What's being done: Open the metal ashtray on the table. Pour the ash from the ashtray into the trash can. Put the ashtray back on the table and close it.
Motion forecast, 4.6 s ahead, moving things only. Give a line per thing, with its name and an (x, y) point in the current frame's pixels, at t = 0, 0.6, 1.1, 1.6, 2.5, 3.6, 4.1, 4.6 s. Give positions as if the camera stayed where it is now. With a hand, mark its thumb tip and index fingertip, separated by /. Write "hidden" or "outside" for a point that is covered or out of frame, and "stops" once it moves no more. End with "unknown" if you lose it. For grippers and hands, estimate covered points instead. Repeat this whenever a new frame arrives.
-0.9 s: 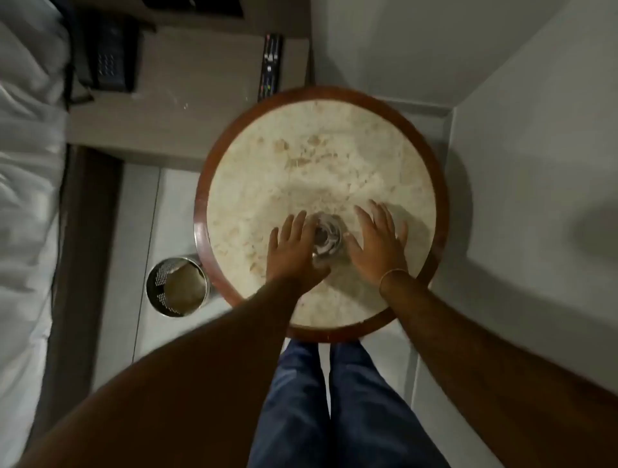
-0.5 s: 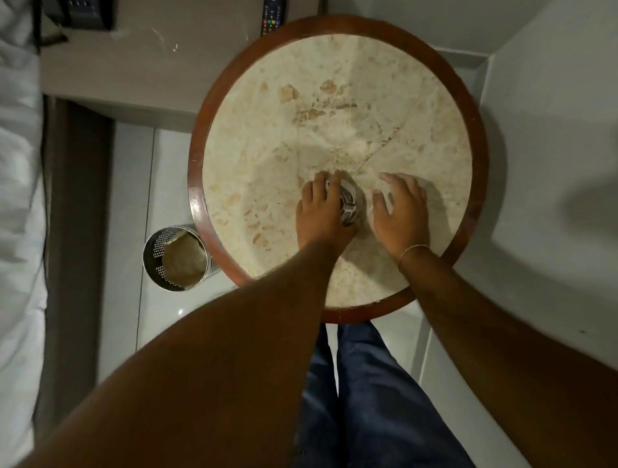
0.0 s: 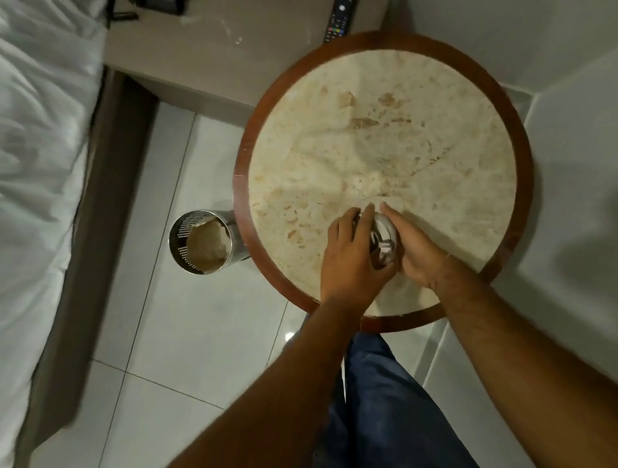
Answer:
metal ashtray lid with center hole: (378, 238) (213, 297) (198, 351) (213, 344) (218, 337) (196, 258) (357, 206) (392, 193)
round metal ashtray bowl: (382, 240) (273, 268) (192, 251) (176, 254) (158, 261) (243, 220) (365, 207) (396, 196)
left hand: (393, 259)/(363, 206) (246, 293)/(187, 276) (209, 335)/(180, 344) (223, 332)/(200, 340) (227, 325)/(203, 332) (220, 250)/(179, 235) (388, 229)/(357, 168) (404, 219)/(387, 166)
right hand: (378, 205)/(356, 226) (255, 238)/(244, 265) (167, 243)/(184, 243) (154, 270)/(164, 237) (158, 279)/(153, 256) (234, 192)/(229, 213) (372, 183)/(344, 197) (450, 191)/(426, 202)

